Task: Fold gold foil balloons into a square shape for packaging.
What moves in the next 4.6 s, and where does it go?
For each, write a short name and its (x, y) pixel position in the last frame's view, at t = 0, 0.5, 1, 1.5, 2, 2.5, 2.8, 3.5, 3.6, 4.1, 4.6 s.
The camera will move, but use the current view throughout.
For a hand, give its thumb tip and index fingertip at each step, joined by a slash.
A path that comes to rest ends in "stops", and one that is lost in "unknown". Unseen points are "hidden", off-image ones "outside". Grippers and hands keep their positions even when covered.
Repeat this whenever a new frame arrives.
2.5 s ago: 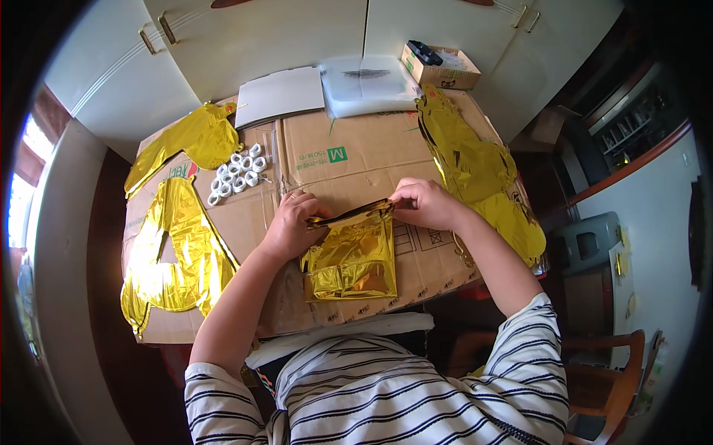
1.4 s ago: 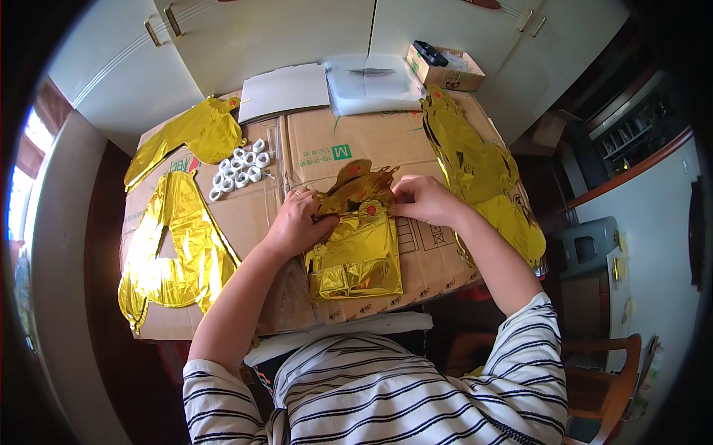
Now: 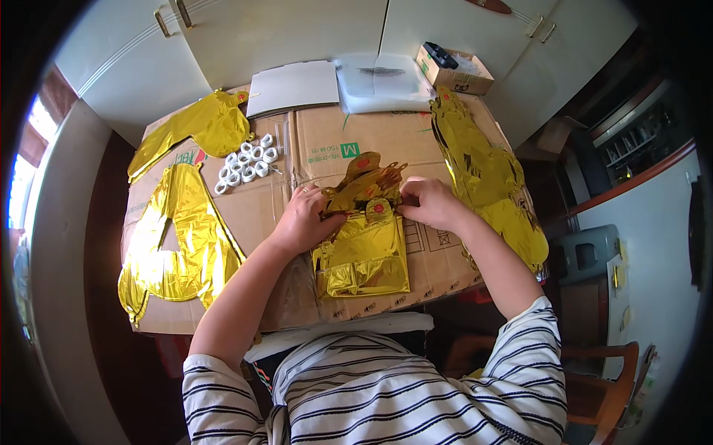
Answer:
folded gold foil balloon bundle: (361, 239) (360, 228) (359, 227) (360, 228) (361, 232) (364, 253) (364, 256) stops
left hand: (341, 219)/(322, 214) (326, 227)/(319, 204) (308, 220)/(316, 196) (311, 220)/(313, 204) (310, 221)/(314, 205) (306, 229)/(322, 216) (311, 237)/(322, 222) (298, 244)/(314, 228) (302, 243)/(316, 219) (356, 298)/(359, 251) (351, 298)/(358, 257)
right hand: (400, 210)/(405, 201) (402, 206)/(406, 203) (402, 208)/(407, 205) (402, 207)/(407, 202) (401, 209)/(405, 204) (406, 216)/(414, 218) (405, 224)/(415, 225) (410, 230)/(403, 215) (410, 231)/(404, 214) (414, 231)/(405, 214) (389, 265)/(385, 231)

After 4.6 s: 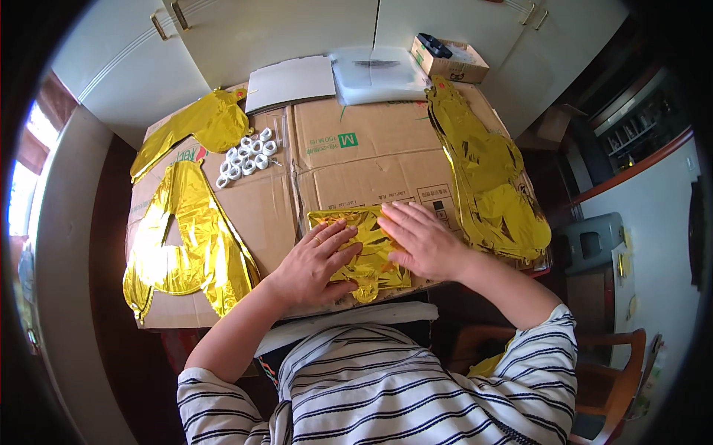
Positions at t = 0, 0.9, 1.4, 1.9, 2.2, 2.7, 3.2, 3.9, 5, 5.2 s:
folded gold foil balloon bundle: (363, 248) (377, 296) (378, 265) (368, 225) (369, 223) (354, 261) (357, 262) (392, 248) stops
left hand: (353, 285)/(358, 244) (348, 320)/(362, 301) (347, 280)/(348, 269) (338, 222)/(347, 219) (336, 230)/(346, 216) (336, 250)/(348, 237) (354, 237)/(371, 202) (329, 228)/(338, 209) (332, 224)/(341, 215) (333, 225)/(341, 215)
right hand: (390, 252)/(385, 218) (409, 310)/(397, 267) (423, 282)/(413, 237) (402, 230)/(394, 221) (402, 232)/(393, 225) (418, 199)/(389, 173) (384, 244)/(377, 237) (427, 259)/(418, 257) (445, 219)/(445, 225) (434, 211)/(434, 209)

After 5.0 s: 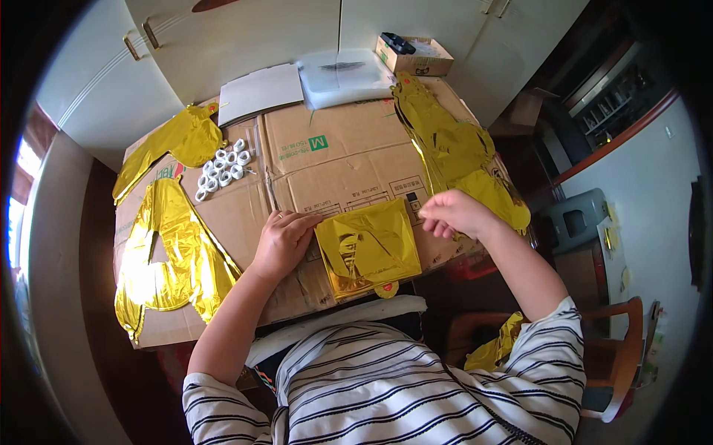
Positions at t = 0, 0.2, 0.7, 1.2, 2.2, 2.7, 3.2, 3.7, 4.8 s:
folded gold foil balloon bundle: (368, 247) (368, 246) (368, 246) (368, 244) (366, 243) (365, 242) (364, 242) (364, 238) (361, 231)
left hand: (310, 226)/(318, 217) (311, 227)/(318, 217) (311, 226)/(317, 216) (311, 224)/(317, 214) (306, 225)/(313, 215) (308, 225)/(314, 217) (305, 223)/(312, 215) (304, 221)/(310, 211) (302, 215)/(307, 207)
right hand: (421, 210)/(421, 217) (409, 204)/(409, 202) (406, 202)/(401, 195) (403, 199)/(402, 195) (401, 199)/(398, 195) (402, 195)/(393, 191) (401, 199)/(393, 192) (399, 194)/(394, 190) (394, 187)/(388, 182)

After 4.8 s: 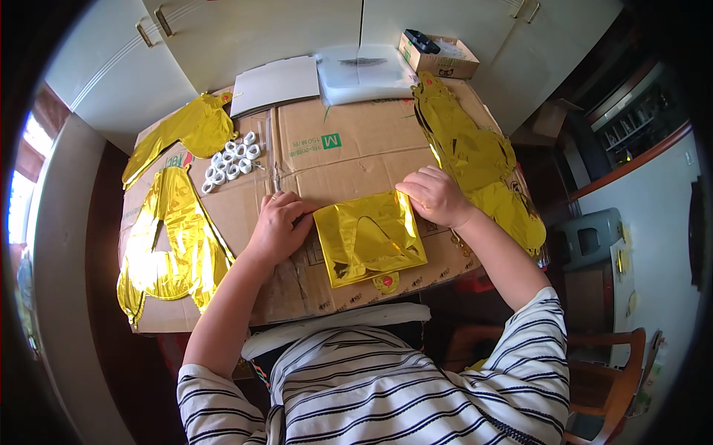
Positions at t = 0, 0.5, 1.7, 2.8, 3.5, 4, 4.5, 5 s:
folded gold foil balloon bundle: (369, 237) (364, 231) (364, 223) (354, 229) (355, 237) (355, 241) (359, 240) (366, 230)
left hand: (309, 216)/(314, 208) (305, 209)/(307, 207) (304, 200)/(311, 190) (305, 196)/(308, 190) (306, 202)/(310, 194) (307, 206)/(310, 200) (309, 208)/(313, 200) (306, 220)/(314, 195)
right hand: (407, 193)/(401, 188) (402, 191)/(398, 185) (402, 183)/(395, 174) (368, 199)/(374, 188) (368, 210)/(373, 201) (398, 226)/(376, 190) (393, 271)/(381, 252) (413, 230)/(395, 214)

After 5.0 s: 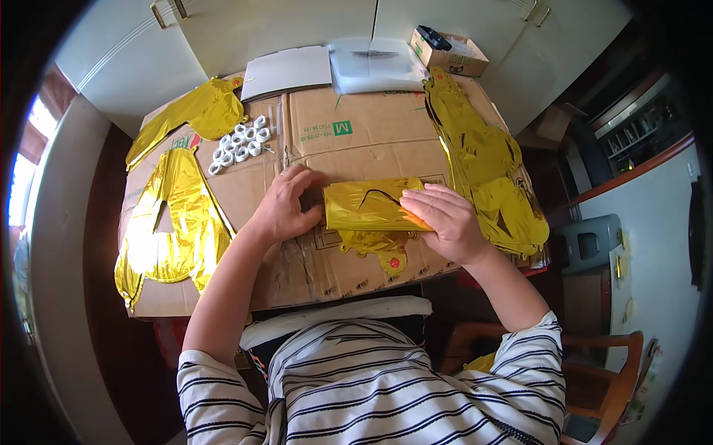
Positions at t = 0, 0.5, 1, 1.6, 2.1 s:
left hand: (314, 204)/(323, 180) (345, 196)/(347, 194) (337, 206)/(331, 199) (412, 247)/(409, 206) (409, 252)/(407, 209)
right hand: (421, 218)/(405, 200) (409, 154)/(404, 149) (394, 159)/(384, 150) (395, 154)/(383, 148) (389, 150)/(380, 144)

